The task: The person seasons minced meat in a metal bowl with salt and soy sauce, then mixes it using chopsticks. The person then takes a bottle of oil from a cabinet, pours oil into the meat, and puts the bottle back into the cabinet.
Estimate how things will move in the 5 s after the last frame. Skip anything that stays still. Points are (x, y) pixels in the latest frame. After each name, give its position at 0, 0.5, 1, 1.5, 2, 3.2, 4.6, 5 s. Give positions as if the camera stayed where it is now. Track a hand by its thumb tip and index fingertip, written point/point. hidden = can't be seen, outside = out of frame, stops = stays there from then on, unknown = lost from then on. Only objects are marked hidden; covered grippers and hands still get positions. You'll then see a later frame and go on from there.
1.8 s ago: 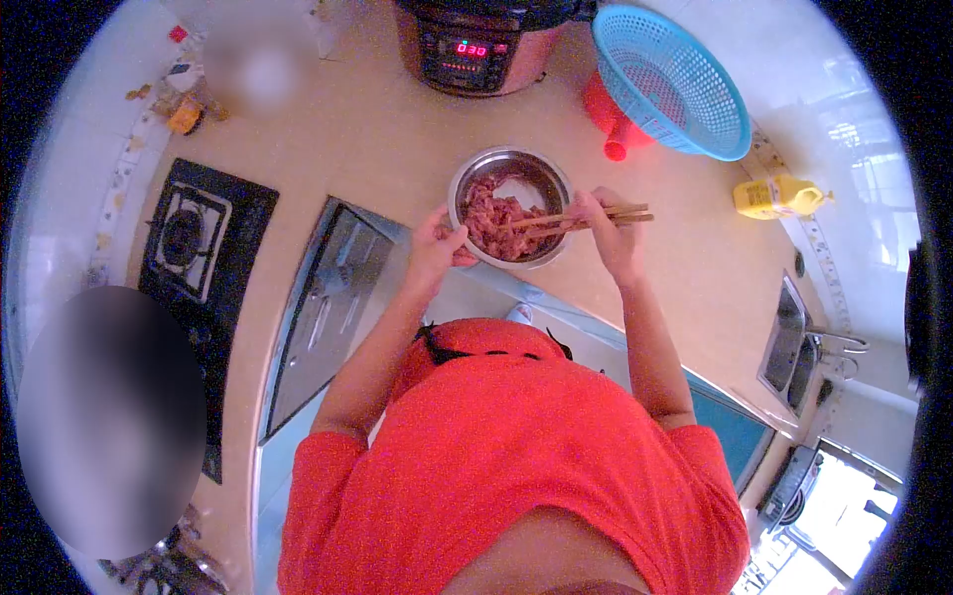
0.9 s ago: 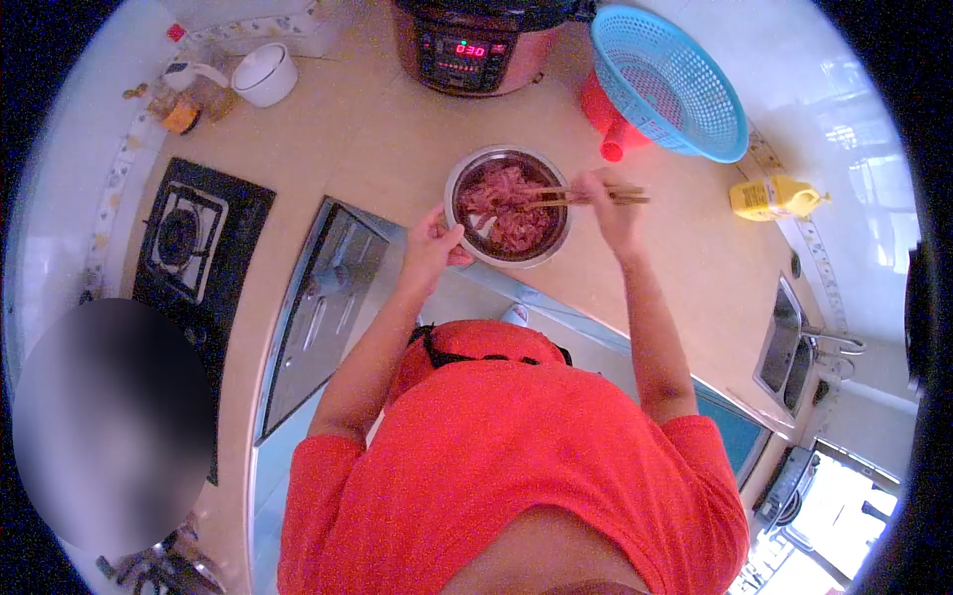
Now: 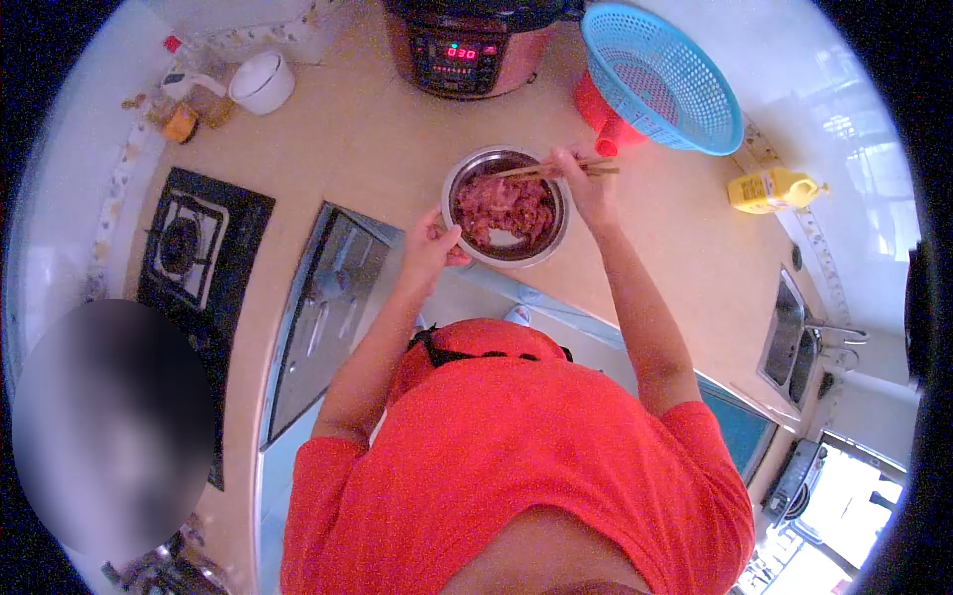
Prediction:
pair of wooden chopsticks: (557, 171) (604, 193) (556, 214) (570, 196) (547, 214) (606, 213) (615, 212) (618, 211)
right hand: (561, 151)/(557, 162) (602, 168)/(598, 177) (568, 191)/(562, 201) (571, 175)/(565, 187) (535, 202)/(534, 212) (604, 188)/(598, 202) (610, 194)/(606, 200) (616, 193)/(613, 205)

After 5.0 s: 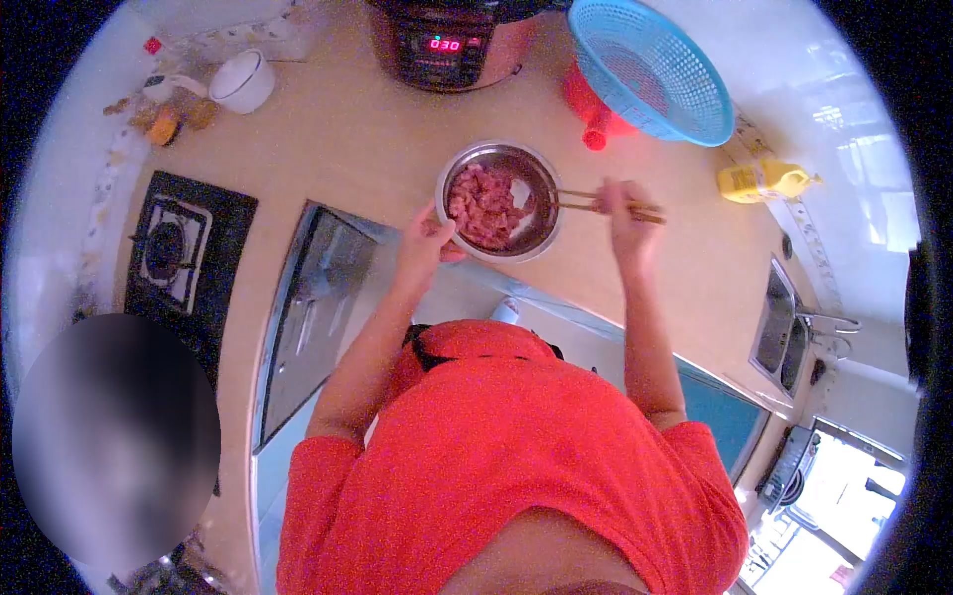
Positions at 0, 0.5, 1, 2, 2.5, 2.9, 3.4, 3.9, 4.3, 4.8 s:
pair of wooden chopsticks: (608, 205) (578, 227) (536, 198) (564, 222) (539, 176) (569, 179) (613, 195) (567, 203) (551, 176) (603, 188)
right hand: (606, 186)/(603, 198) (576, 207)/(569, 216) (533, 190)/(530, 190) (546, 199)/(547, 207) (532, 165)/(526, 170) (552, 162)/(550, 172) (616, 176)/(607, 183) (584, 181)/(574, 189) (560, 148)/(553, 164) (605, 170)/(598, 176)

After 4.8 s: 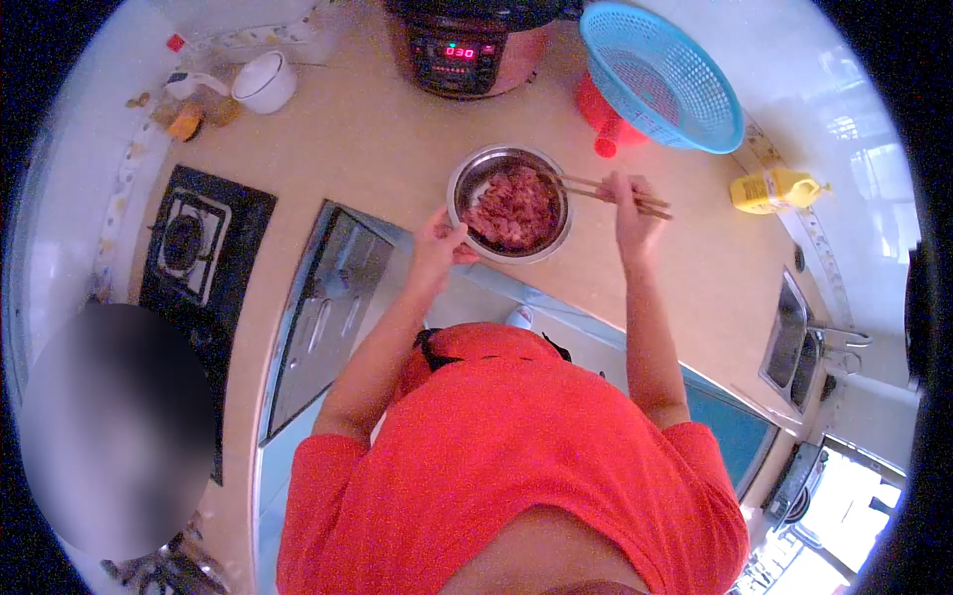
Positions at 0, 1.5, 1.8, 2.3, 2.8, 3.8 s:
pair of wooden chopsticks: (612, 195) (557, 179) (578, 199) (575, 209) (596, 209) (549, 223)
right hand: (614, 177)/(607, 183) (565, 162)/(561, 169) (584, 180)/(579, 186) (587, 187)/(577, 194) (597, 182)/(592, 191) (558, 201)/(551, 208)

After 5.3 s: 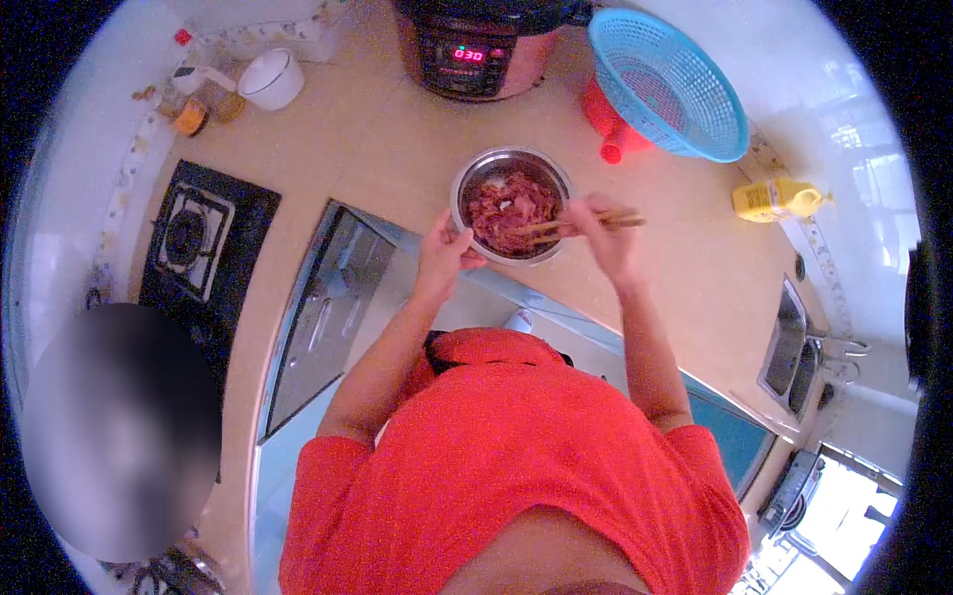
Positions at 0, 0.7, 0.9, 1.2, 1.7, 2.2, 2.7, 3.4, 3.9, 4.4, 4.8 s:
pair of wooden chopsticks: (581, 225) (587, 228) (584, 189) (612, 209) (579, 210) (613, 202) (589, 212) (592, 201) (616, 216) (565, 218) (570, 221)
right hand: (573, 207)/(567, 215) (582, 210)/(579, 218) (577, 181)/(576, 190) (612, 193)/(605, 202) (581, 197)/(575, 200) (609, 187)/(603, 189) (590, 198)/(584, 205) (590, 183)/(583, 190) (612, 195)/(607, 198) (555, 204)/(552, 212) (564, 206)/(563, 215)

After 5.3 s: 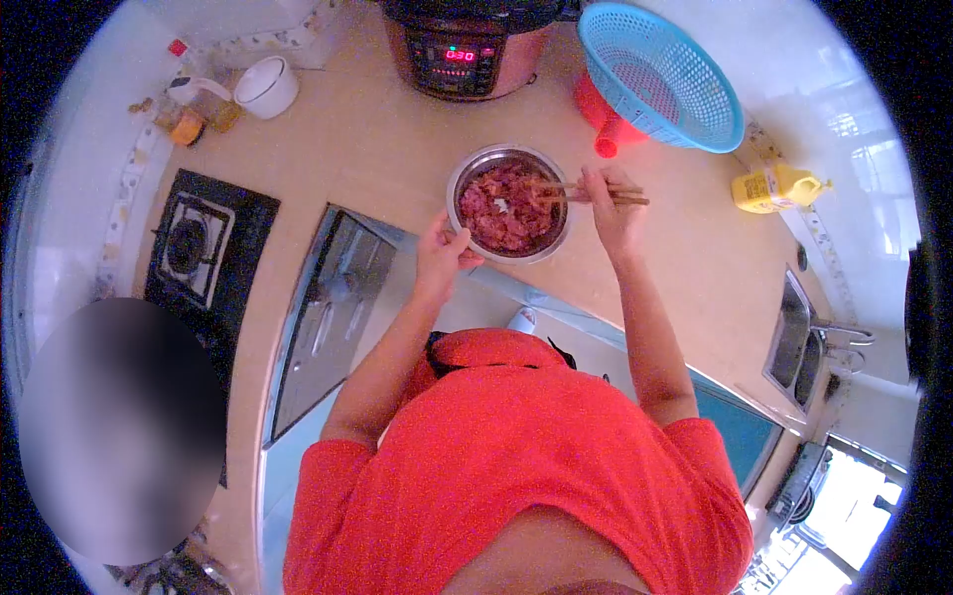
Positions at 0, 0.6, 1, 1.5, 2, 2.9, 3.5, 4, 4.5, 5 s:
pair of wooden chopsticks: (590, 193) (550, 203) (560, 215) (607, 194) (544, 213) (605, 196) (609, 194) (565, 215) (558, 207) (568, 181)
right hand: (589, 171)/(581, 182) (552, 192)/(549, 196) (557, 201)/(555, 207) (605, 172)/(600, 180) (553, 192)/(547, 199) (591, 174)/(587, 184) (605, 173)/(599, 178) (567, 192)/(562, 200) (561, 180)/(557, 196) (563, 159)/(556, 167)

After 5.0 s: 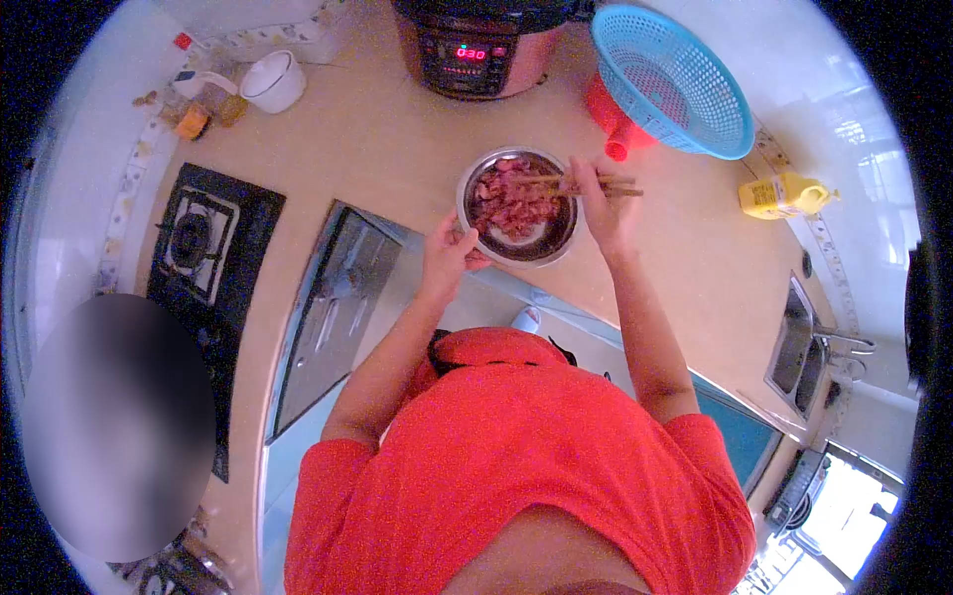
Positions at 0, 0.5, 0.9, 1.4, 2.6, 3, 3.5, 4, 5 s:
metal bowl of minced meat: (518, 207) (515, 206) (519, 206) (517, 205) (518, 203) (518, 203) (517, 204) (516, 202) (532, 225)
pair of wooden chopsticks: (578, 186) (554, 203) (576, 190) (602, 207) (580, 243) (577, 196) (566, 223) (569, 202) (624, 224)
left hand: (477, 232)/(463, 210) (473, 232)/(460, 209) (475, 231)/(463, 207) (475, 233)/(463, 212) (476, 233)/(467, 212) (476, 232)/(463, 209) (477, 232)/(469, 209) (472, 229)/(461, 208) (485, 237)/(485, 243)
right hand: (573, 164)/(566, 172) (545, 185)/(542, 192) (574, 172)/(570, 181) (608, 181)/(599, 194) (575, 227)/(571, 232) (574, 176)/(568, 185) (563, 207)/(559, 210) (569, 182)/(566, 187) (630, 210)/(619, 216)

